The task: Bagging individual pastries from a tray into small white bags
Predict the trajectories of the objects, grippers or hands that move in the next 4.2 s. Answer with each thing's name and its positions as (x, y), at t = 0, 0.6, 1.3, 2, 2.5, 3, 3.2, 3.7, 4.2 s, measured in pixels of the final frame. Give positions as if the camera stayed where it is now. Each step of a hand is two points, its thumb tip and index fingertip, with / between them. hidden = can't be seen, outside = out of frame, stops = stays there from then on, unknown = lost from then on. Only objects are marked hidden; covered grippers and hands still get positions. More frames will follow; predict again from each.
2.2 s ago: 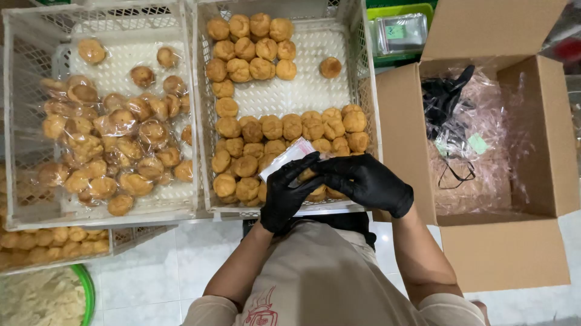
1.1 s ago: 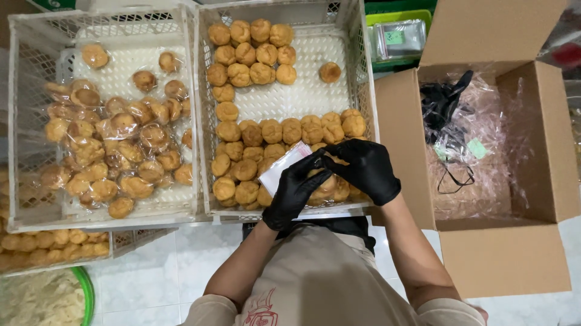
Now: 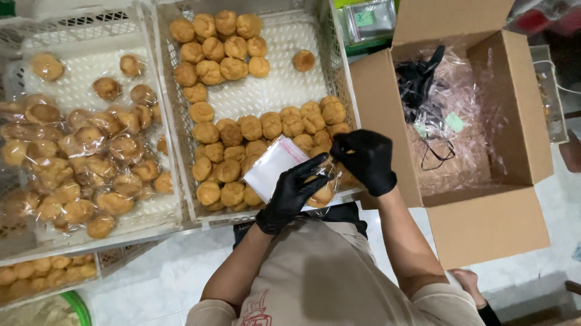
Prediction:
round golden pastry: (320, 193) (319, 186) (319, 188) (319, 190) (315, 191) (316, 184) (318, 183) (315, 184) (309, 176)
small clear plastic bag: (322, 187) (320, 181) (320, 184) (320, 185) (316, 186) (317, 180) (319, 179) (316, 180) (310, 170)
left hand: (329, 181)/(327, 157) (325, 173)/(323, 153) (325, 175)/(325, 156) (326, 174)/(325, 155) (322, 177)/(321, 156) (318, 170)/(314, 144) (323, 172)/(318, 149) (325, 175)/(322, 154) (306, 163)/(302, 141)
right hand: (327, 146)/(336, 143) (317, 155)/(328, 151) (321, 160)/(325, 156) (318, 160)/(323, 152) (319, 162)/(327, 156) (364, 132)/(368, 126) (321, 159)/(324, 150) (326, 142)/(331, 143) (446, 109)/(444, 100)

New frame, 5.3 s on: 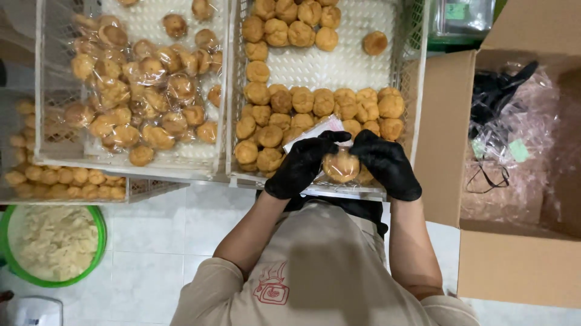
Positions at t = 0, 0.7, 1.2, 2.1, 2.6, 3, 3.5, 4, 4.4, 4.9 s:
round golden pastry: (341, 167) (223, 76) (130, 4) stops
small clear plastic bag: (341, 164) (223, 75) (130, 4) stops
round browned pastry: (375, 43) (369, 36) (356, 46) (361, 122) (347, 136) (348, 152) (338, 165) (349, 174) (354, 170) (341, 156)
small clear plastic bag: hidden hidden hidden (316, 128) (325, 144) (331, 154) (336, 162) (350, 167) (358, 161) (342, 150)
left hand: (343, 153)/(348, 152) (327, 118)/(291, 78) (309, 116)/(311, 110) (312, 115)/(300, 103) (343, 146)/(330, 123) (355, 165)/(346, 130) (354, 168)/(349, 139) (357, 161)/(356, 132) (362, 164)/(363, 135) (340, 140)/(348, 120)
right hand: (359, 156)/(354, 150) (362, 43)/(382, 12) (348, 46)/(363, 26) (351, 130)/(364, 106) (345, 149)/(350, 131) (354, 151)/(352, 141) (351, 161)/(347, 159) (355, 140)/(361, 130) (386, 125)/(394, 125) (549, 128)/(562, 121)

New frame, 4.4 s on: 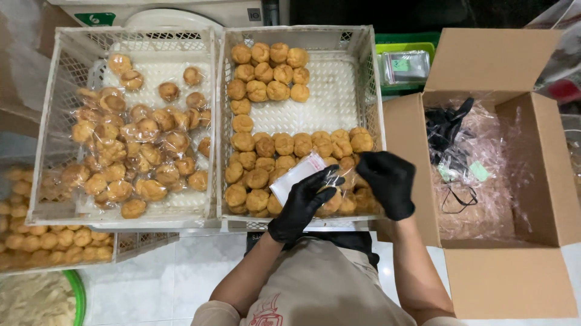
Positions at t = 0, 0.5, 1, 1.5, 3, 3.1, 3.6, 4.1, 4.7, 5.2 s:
round browned pastry: (330, 200) (320, 189) (317, 194) (320, 195) (132, 82) stops
small clear plastic bag: (333, 192) (321, 184) (319, 190) (321, 192) (132, 82) stops
round golden pastry: (242, 123) (242, 123) (242, 123) (242, 123) (239, 113) (244, 113) (307, 180) (339, 164) (321, 173) (323, 178)
small clear plastic bag: hidden hidden hidden hidden hidden hidden hidden (300, 169) (308, 180) (307, 184)
left hand: (339, 196)/(336, 171) (317, 176)/(322, 159) (316, 177)/(323, 166) (319, 189)/(324, 177) (302, 178)/(292, 162) (304, 180)/(292, 159) (289, 164)/(294, 161) (285, 162)/(285, 154) (316, 179)/(315, 166) (324, 192)/(313, 168)
right hand: (355, 161)/(362, 159) (489, 151)/(497, 145) (326, 198)/(339, 188) (328, 188)/(327, 178) (234, 126)/(239, 103) (237, 117)/(241, 101) (301, 177)/(299, 158) (334, 164)/(341, 144) (325, 169)/(329, 157) (327, 176)/(331, 164)

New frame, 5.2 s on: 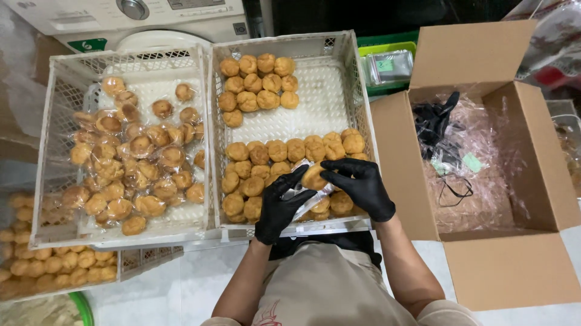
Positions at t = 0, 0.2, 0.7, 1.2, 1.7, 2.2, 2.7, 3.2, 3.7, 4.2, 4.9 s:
round golden pastry: (314, 177) (317, 187) (309, 185) (318, 199) (343, 211) (354, 208) (340, 192) (320, 193) (298, 212) (116, 119) (116, 119)
small clear plastic bag: (300, 186) (304, 193) (301, 193) (320, 198) (349, 203) (360, 202) (344, 187) (321, 188) (298, 210) (116, 119) (116, 119)
round golden pastry: (289, 101) (289, 101) (289, 101) (289, 101) (289, 101) (289, 101) (289, 101) (289, 101) (289, 101) (289, 101) (285, 115)
left hand: (318, 192)/(305, 170) (317, 198)/(307, 173) (327, 194)/(315, 171) (328, 203)/(323, 180) (340, 203)/(342, 184) (348, 202)/(351, 184) (325, 183)/(328, 165) (334, 208)/(327, 176) (316, 214)/(311, 193) (301, 177)/(291, 163) (290, 168)/(287, 162)
right hand: (319, 176)/(322, 164) (324, 184)/(325, 172) (321, 188)/(318, 179) (326, 201)/(327, 198) (341, 184)/(348, 178) (347, 186)/(358, 183) (470, 151)/(475, 144) (333, 197)/(340, 174) (338, 203)/(329, 202) (296, 122)/(296, 109) (281, 122)/(285, 108)

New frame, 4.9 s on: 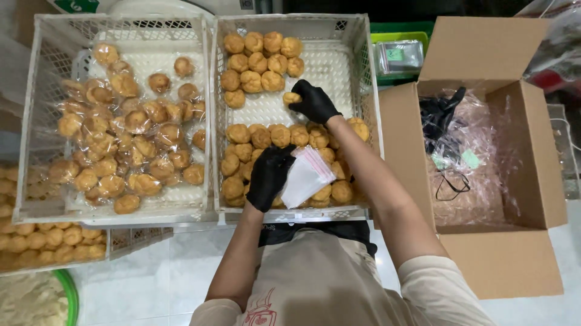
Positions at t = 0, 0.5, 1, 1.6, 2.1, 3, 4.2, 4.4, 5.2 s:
round golden pastry: (292, 100) (318, 168) (337, 150) (320, 156) (323, 166) (320, 187) (333, 199) (328, 191) (321, 184)
small clear plastic bag: hidden hidden (316, 169) (304, 174) (307, 176) (316, 184) (335, 196) (329, 188) (320, 183)
left hand: (297, 155)/(294, 148) (288, 147)/(283, 148) (314, 168)/(322, 154) (318, 171)/(307, 153) (325, 178)/(312, 158) (334, 182)/(325, 166) (343, 185)/(342, 164) (332, 178)/(332, 157) (317, 179)/(320, 163)
right hand: (289, 107)/(294, 92) (313, 170)/(310, 153) (337, 143)/(348, 140) (322, 164)/(330, 143) (329, 169)/(331, 156) (328, 184)/(325, 177) (385, 161)/(397, 158) (449, 165)/(463, 156) (334, 174)/(333, 166)

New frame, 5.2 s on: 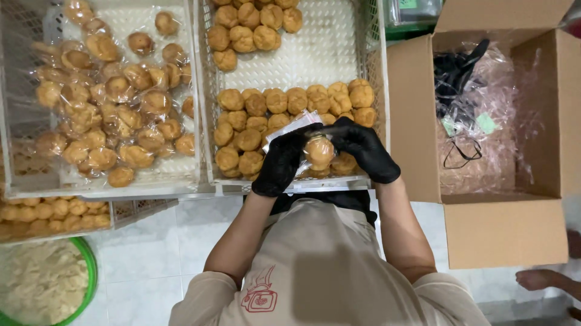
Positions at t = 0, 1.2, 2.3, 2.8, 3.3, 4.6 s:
round golden pastry: (319, 150) (127, 16) stops
small clear plastic bag: (319, 149) (127, 16) stops
round golden pastry: (266, 38) (262, 33) (337, 126) (361, 139) (397, 147) (382, 189)
small clear plastic bag: hidden hidden (304, 144) (320, 147) (352, 150) (381, 187)
left hand: (314, 145)/(317, 127) (293, 129)/(286, 112) (321, 150)/(314, 135) (340, 152)/(325, 127) (355, 158)/(348, 126) (386, 183)/(389, 151)
right hand: (331, 140)/(331, 130) (262, 44)/(258, 20) (333, 137)/(341, 115) (348, 148)/(353, 135) (384, 146)/(392, 140) (394, 163)/(409, 156)

